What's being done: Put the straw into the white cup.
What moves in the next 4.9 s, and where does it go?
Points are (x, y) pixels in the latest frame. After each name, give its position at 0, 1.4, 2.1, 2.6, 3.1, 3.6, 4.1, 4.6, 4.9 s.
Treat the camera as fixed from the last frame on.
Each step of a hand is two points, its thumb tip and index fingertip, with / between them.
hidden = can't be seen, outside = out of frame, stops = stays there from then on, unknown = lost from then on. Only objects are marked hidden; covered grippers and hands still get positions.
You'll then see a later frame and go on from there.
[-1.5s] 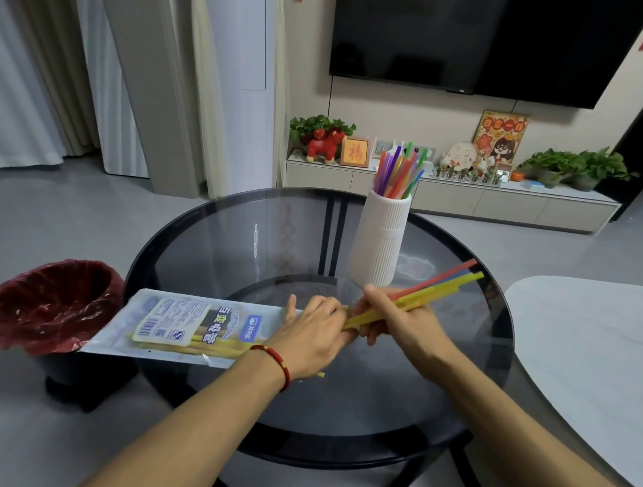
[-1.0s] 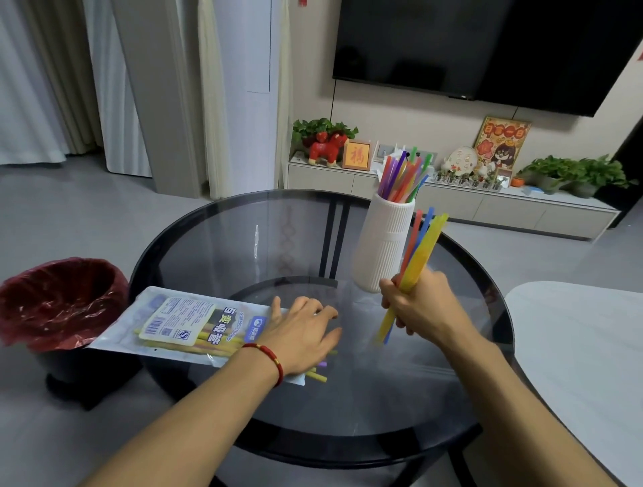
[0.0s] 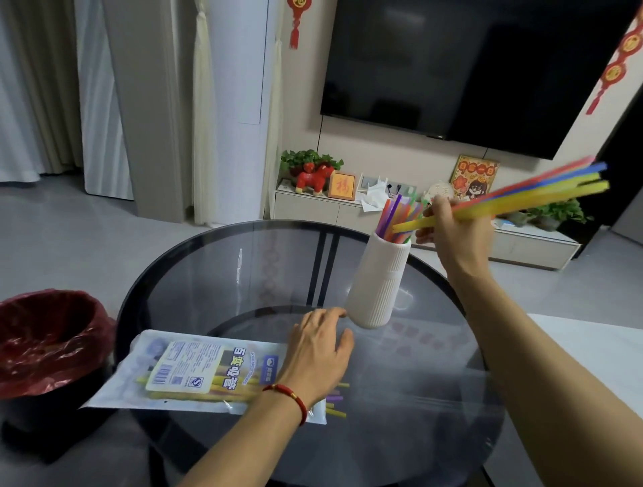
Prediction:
clear plastic straw package: (213, 374) (213, 374) (213, 374) (236, 358) (235, 363) (211, 371) (209, 379) (212, 388) (201, 390)
bunch of red, blue and yellow straws: (500, 200) (395, 217) hidden hidden hidden hidden hidden hidden hidden
bunch of yellow, pink and purple straws: (246, 393) (246, 393) (246, 393) (277, 384) (304, 379) (330, 372) (411, 366) (435, 335) (434, 336)
left hand: (348, 324)/(347, 308) (345, 315)/(340, 297) (294, 430)/(320, 328) (297, 397)/(325, 344) (281, 395)/(320, 324) (257, 403)/(310, 331) (335, 370)/(331, 369) (350, 397)/(335, 372) (337, 396)/(334, 362)
right hand: (440, 200)/(426, 216) (392, 206)/(398, 180) (360, 347)/(357, 347) (338, 365)/(335, 373) (363, 372)/(352, 366) (384, 351)/(380, 347) (435, 317)/(432, 307) (397, 303)/(391, 325) (409, 307)/(406, 330)

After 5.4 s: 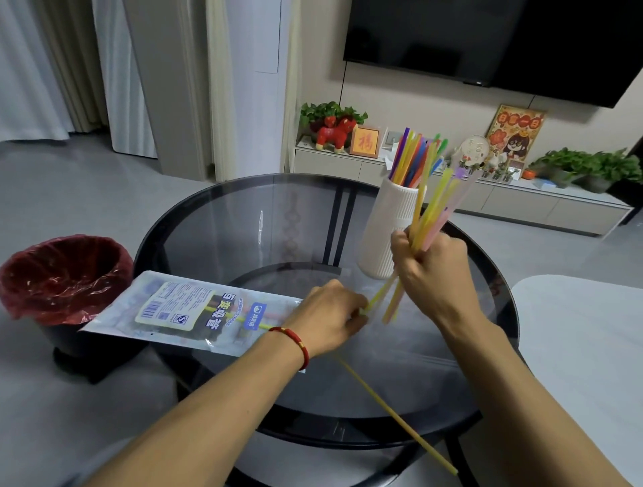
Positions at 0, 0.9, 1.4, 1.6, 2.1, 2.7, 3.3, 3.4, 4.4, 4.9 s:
bunch of yellow, pink and purple straws: (424, 241) (445, 274) (425, 268) (437, 262) (463, 248) (477, 116) (451, 114) (438, 122) (410, 161) hidden
small bunch of yellow and pink straws: (392, 412) (392, 412) (392, 412) (392, 412) (392, 412) (392, 412) (392, 412) (392, 412) (392, 412) (357, 371)
left hand: (365, 315)/(362, 316) (334, 306)/(329, 292) (349, 295)/(346, 288) (348, 294)/(346, 285) (350, 287)/(347, 276) (346, 274)/(341, 257) (344, 279)/(340, 257) (344, 279)/(340, 258) (334, 288)/(339, 267) (307, 380)/(319, 287)
right hand: (402, 229)/(409, 261) (401, 272)/(398, 293) (388, 273)/(397, 293) (400, 260)/(398, 285) (422, 244)/(412, 263) (435, 141)/(433, 163) (426, 117)/(435, 142) (416, 123)/(428, 151) (433, 126)/(437, 112) (367, 379)/(374, 369)

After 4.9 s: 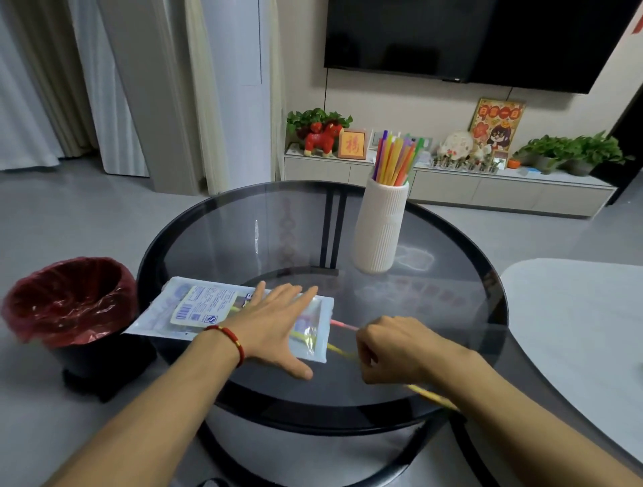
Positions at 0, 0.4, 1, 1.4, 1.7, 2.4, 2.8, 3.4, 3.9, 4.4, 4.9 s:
clear plastic straw package: (231, 315) (229, 330) (252, 244) (263, 218) (248, 300) (242, 311) stops
small bunch of yellow and pink straws: (354, 358) (347, 329) (378, 322) (379, 319) (416, 315) (428, 294) (446, 246) (411, 243) (455, 190) (404, 99) (385, 116)
left hand: (310, 374)/(315, 287) (308, 359)/(321, 296) (294, 320)/(348, 264) (301, 300)/(365, 248) (304, 347)/(329, 268) (366, 284)/(364, 286) (405, 289)/(405, 310) (333, 288)/(343, 282) (334, 280)/(342, 271) (320, 265)/(323, 255) (320, 265)/(321, 254)
right hand: (366, 368)/(372, 359) (342, 320)/(348, 309) (373, 302)/(356, 302) (350, 316)/(348, 331) (400, 314)/(407, 321) (422, 303)/(428, 295) (398, 267)/(391, 276) (397, 265)/(401, 269) (423, 210)/(416, 219) (406, 145)/(401, 162) (401, 126)/(438, 94)

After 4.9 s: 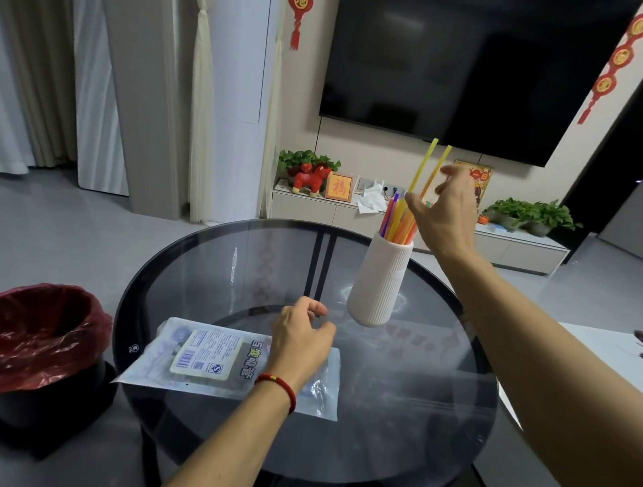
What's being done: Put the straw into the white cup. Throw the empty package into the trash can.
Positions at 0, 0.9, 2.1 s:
clear plastic straw package: (233, 363) (233, 363) (17, 337)
small bunch of yellow and pink straws: (416, 196) (399, 216) hidden
left hand: (324, 321)/(326, 310) (313, 321)/(316, 308) outside
right hand: (409, 193)/(444, 168) (395, 207)/(401, 189) (152, 354)/(143, 360)

